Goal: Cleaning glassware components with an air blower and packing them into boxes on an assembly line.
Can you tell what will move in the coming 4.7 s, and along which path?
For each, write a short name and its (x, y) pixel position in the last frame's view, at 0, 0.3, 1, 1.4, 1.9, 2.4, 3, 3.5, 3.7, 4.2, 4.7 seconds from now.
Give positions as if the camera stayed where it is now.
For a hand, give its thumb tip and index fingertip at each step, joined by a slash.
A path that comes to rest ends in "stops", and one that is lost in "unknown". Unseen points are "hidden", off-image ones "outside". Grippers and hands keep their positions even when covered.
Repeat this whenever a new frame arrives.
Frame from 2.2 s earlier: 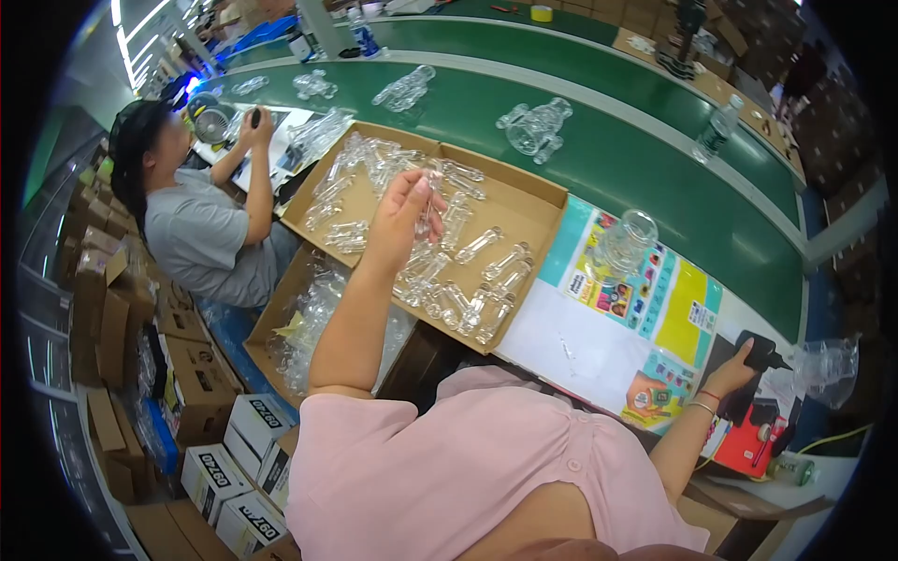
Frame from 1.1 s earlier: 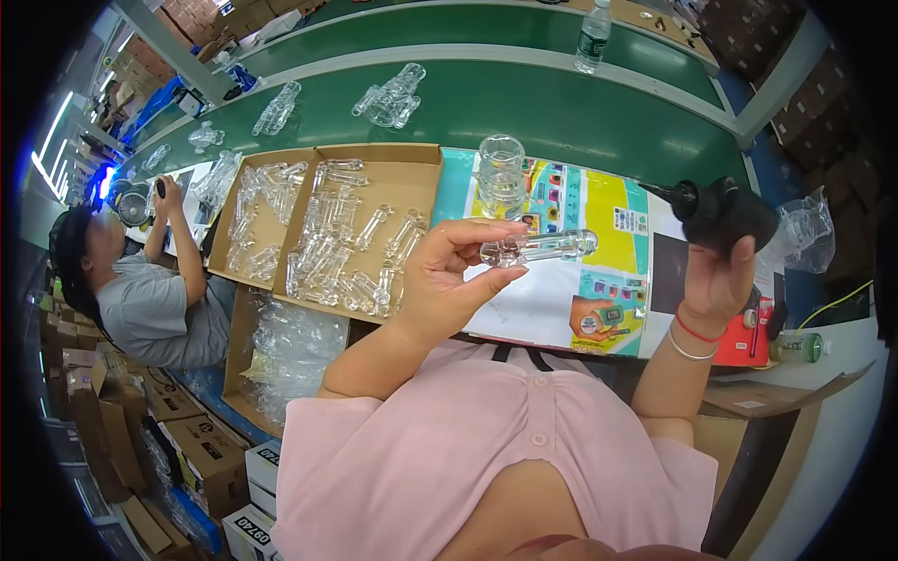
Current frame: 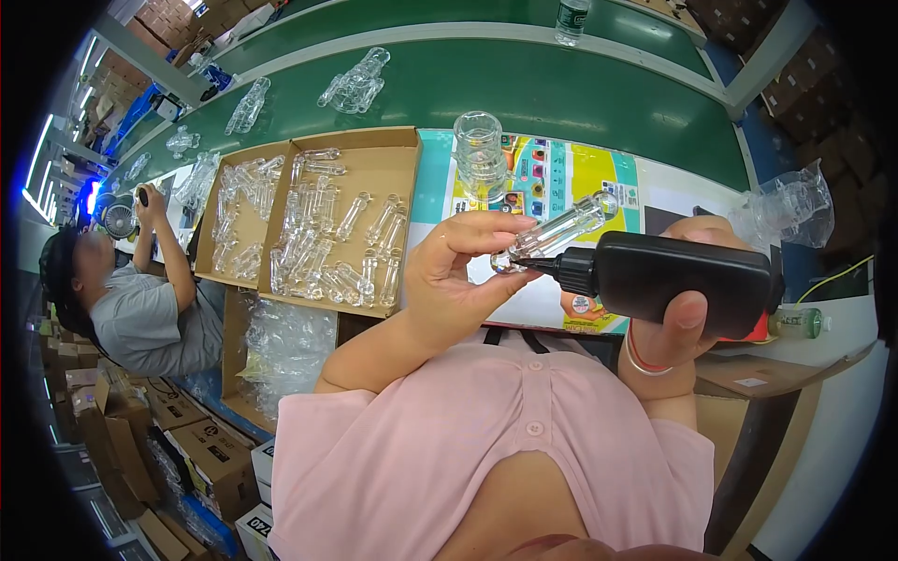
black squeeze bottle with nozzle: (662, 282) (662, 285) (668, 302) (647, 334) (644, 354) (640, 358) (647, 343) (639, 204) (619, 195) (626, 204) (618, 205)
small clear figurine arm: (557, 231) (559, 233) (549, 232) (531, 238) (526, 269) (525, 268) (528, 266) (525, 258) (492, 254) (409, 212) (434, 208)
left hand: (531, 279)/(509, 242) (531, 280)/(507, 247) (523, 273)/(506, 244) (521, 267)/(509, 239) (526, 304)/(517, 237) (525, 299)/(509, 239) (519, 290)/(503, 238) (516, 268)/(508, 224) (495, 247)/(486, 212) (409, 198)/(397, 181) (371, 218)/(361, 212)
right hand: (687, 308)/(692, 228) (683, 316)/(695, 231) (656, 338)/(699, 250) (614, 374)/(685, 303) (627, 412)/(695, 347) (624, 413)/(694, 343) (637, 403)/(694, 322) (678, 188)/(660, 182) (646, 180)/(637, 189) (648, 187)/(628, 191) (642, 187)/(621, 192)

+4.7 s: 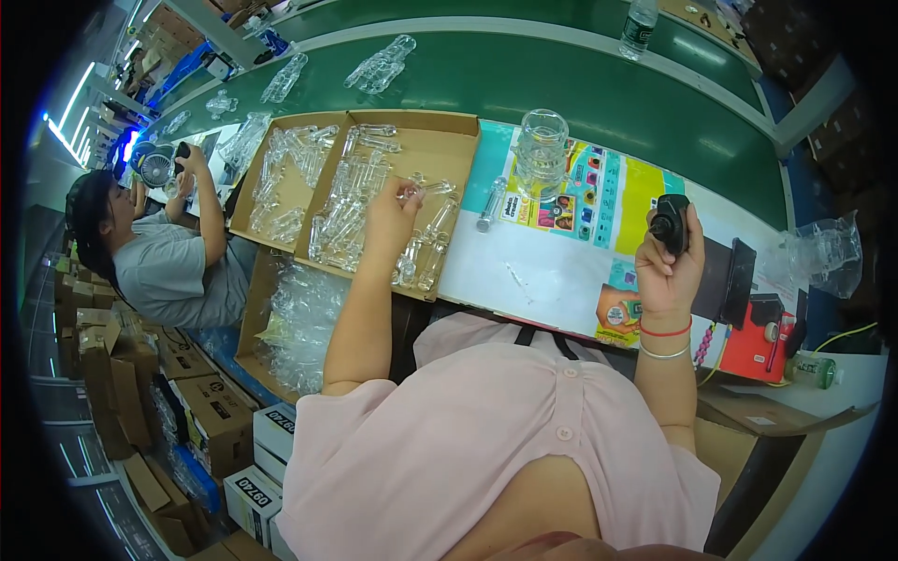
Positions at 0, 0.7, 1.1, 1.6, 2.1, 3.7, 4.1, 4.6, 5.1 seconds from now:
black squeeze bottle with nozzle: (669, 224) (723, 260) (713, 307) (708, 315) (710, 312) (663, 387) (653, 390) (703, 337) (740, 196)
small clear figurine arm: (428, 189) (632, 230) (641, 235) (642, 241) (644, 248) (623, 284) (617, 268) (612, 255) (610, 254)
left hand: (423, 200)/(413, 192) (574, 266)/(570, 219) (579, 277)/(577, 232) (577, 277)/(579, 237) (573, 276)/(586, 241) (571, 305)/(580, 252) (566, 289)/(567, 245) (565, 280)/(568, 242) (568, 262)/(566, 218)
right hand: (694, 210)/(674, 212) (770, 255)/(748, 229) (735, 329)/(743, 268) (712, 342)/(739, 271) (720, 331)/(738, 269) (638, 433)/(706, 393) (629, 401)/(690, 399) (704, 381)/(778, 308) (748, 225)/(740, 200)

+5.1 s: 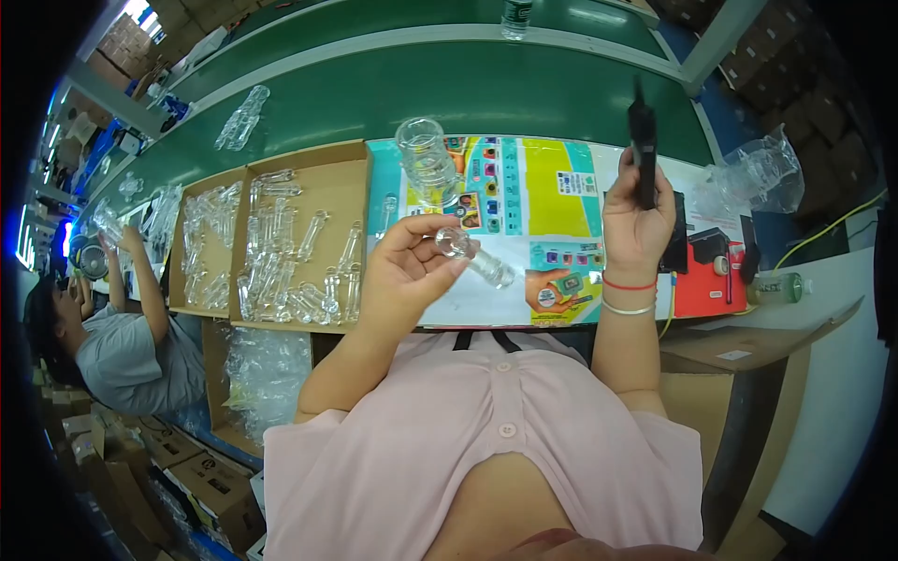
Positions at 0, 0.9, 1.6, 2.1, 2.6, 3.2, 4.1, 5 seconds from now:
black squeeze bottle with nozzle: (643, 144) (616, 169) stops
small clear figurine arm: (474, 257) (462, 256) (540, 220) (546, 229) (530, 264) (516, 285) hidden hidden
clear hollow figurine body: (428, 161) (428, 161) (426, 158) (440, 176) (447, 215) (432, 242) (506, 378) (420, 267)
left hand: (464, 265)/(452, 222) (454, 244)/(459, 233) (430, 183)/(401, 126) (451, 221)/(435, 157) (473, 282)/(434, 187) (438, 339)/(420, 203) (498, 411)/(523, 328) (438, 340)/(401, 240)
right hand: (659, 170)/(645, 148) (642, 166)/(679, 160) (568, 192)/(553, 169) (567, 217)/(558, 179) (538, 271)/(545, 213) (526, 292)/(527, 234) (581, 329)/(519, 320) (480, 262)/(474, 229)

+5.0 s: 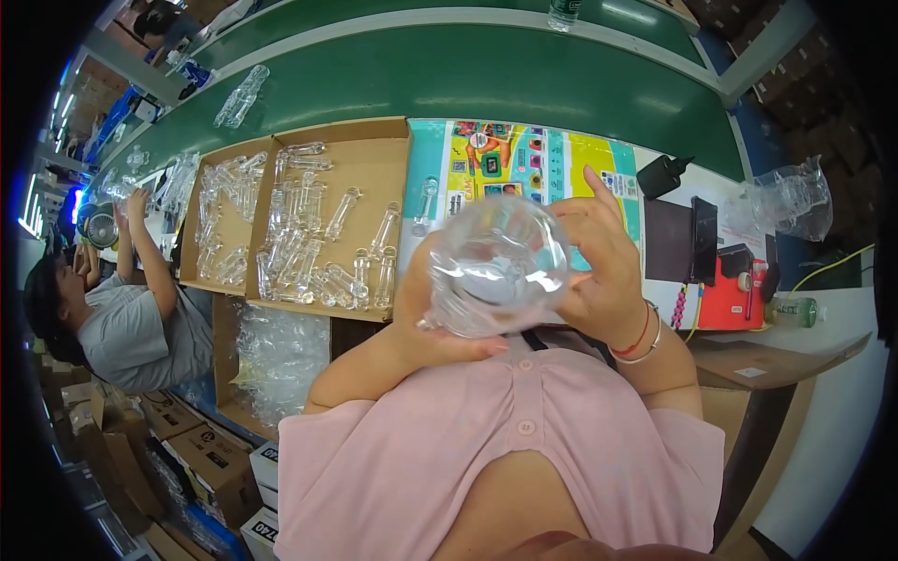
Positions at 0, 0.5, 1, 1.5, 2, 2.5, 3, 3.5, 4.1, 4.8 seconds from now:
small clear figurine arm: (427, 205) (427, 205) (427, 205) (435, 207) (492, 244) (522, 274) (522, 274) (522, 286) (551, 275) (594, 260)
small clear figurine arm: hidden (486, 241) hidden hidden hidden (400, 333) (405, 334) (402, 332) hidden hidden
clear hollow figurine body: (498, 266) (460, 220) (356, 272) (359, 270) (378, 258) (427, 259) (429, 258) (433, 260) (539, 494) (501, 230)
left hand: (493, 340)/(460, 230) (455, 299)/(389, 218) (344, 289)/(365, 234) (369, 293)/(355, 242) (404, 301)/(388, 222) (446, 304)/(420, 216) (447, 301)/(424, 212) (445, 299)/(431, 213) (505, 444)/(551, 413) (505, 291)/(490, 180)
right hand: (545, 262)/(546, 229) (484, 300)/(489, 211) (462, 233)/(445, 209) (455, 209)/(441, 190) (502, 265)/(490, 232) (525, 291)/(513, 246) (525, 295)/(515, 246) (527, 313)/(515, 253) (577, 440)/(509, 391) (612, 266)/(588, 208)

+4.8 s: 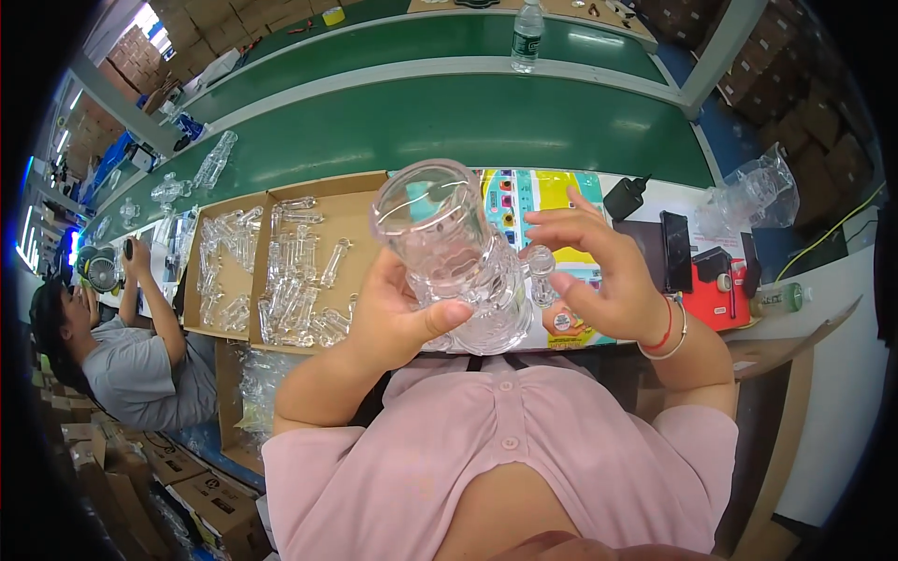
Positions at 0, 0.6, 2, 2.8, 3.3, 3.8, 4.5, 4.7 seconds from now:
small clear figurine arm: (539, 273) (536, 266) hidden (479, 168) (470, 127) (441, 111) stops
small clear figurine arm: hidden hidden hidden (414, 182) (424, 123) (451, 89) stops
clear hollow figurine body: (452, 257) (482, 318) (501, 379) (444, 163) (453, 116) (429, 115) stops
left hand: (465, 307)/(450, 220) (500, 349)/(478, 242) (487, 397)/(504, 321) (382, 276)/(355, 241) (415, 317)/(413, 291) (415, 327)/(416, 318) (492, 344)/(503, 335) (526, 365)/(540, 354)
right hand: (563, 278)/(536, 232) (552, 282)/(548, 255) (549, 366)/(479, 316) (475, 169)/(464, 176) (475, 160)/(489, 142) (748, 452)/(749, 447) (713, 499)/(721, 496) (720, 485)/(733, 478)

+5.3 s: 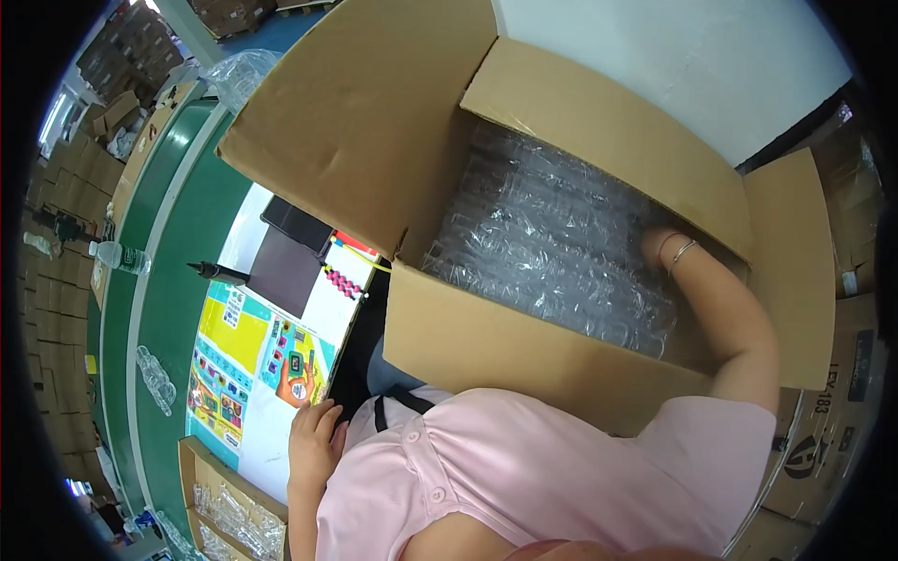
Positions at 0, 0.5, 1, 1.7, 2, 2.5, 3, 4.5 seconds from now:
stack of plastic-wrapped clear figurine bodies: (554, 252) (548, 269) (617, 282) (388, 195) (420, 204) (297, 277) (258, 319) (61, 241)
left hand: (344, 428)/(339, 411) (349, 424)/(344, 406) (480, 380)/(506, 308) (410, 281)/(379, 121) (373, 315)/(342, 174) (190, 442)/(107, 372) (166, 449)/(152, 420) (164, 430)/(126, 414)
right hand: (648, 254)/(651, 243) (657, 330)/(650, 295) (711, 314)/(705, 234) (534, 219)/(519, 194) (475, 224)/(470, 212) (538, 213)/(520, 148) (361, 364)/(261, 154) unknown

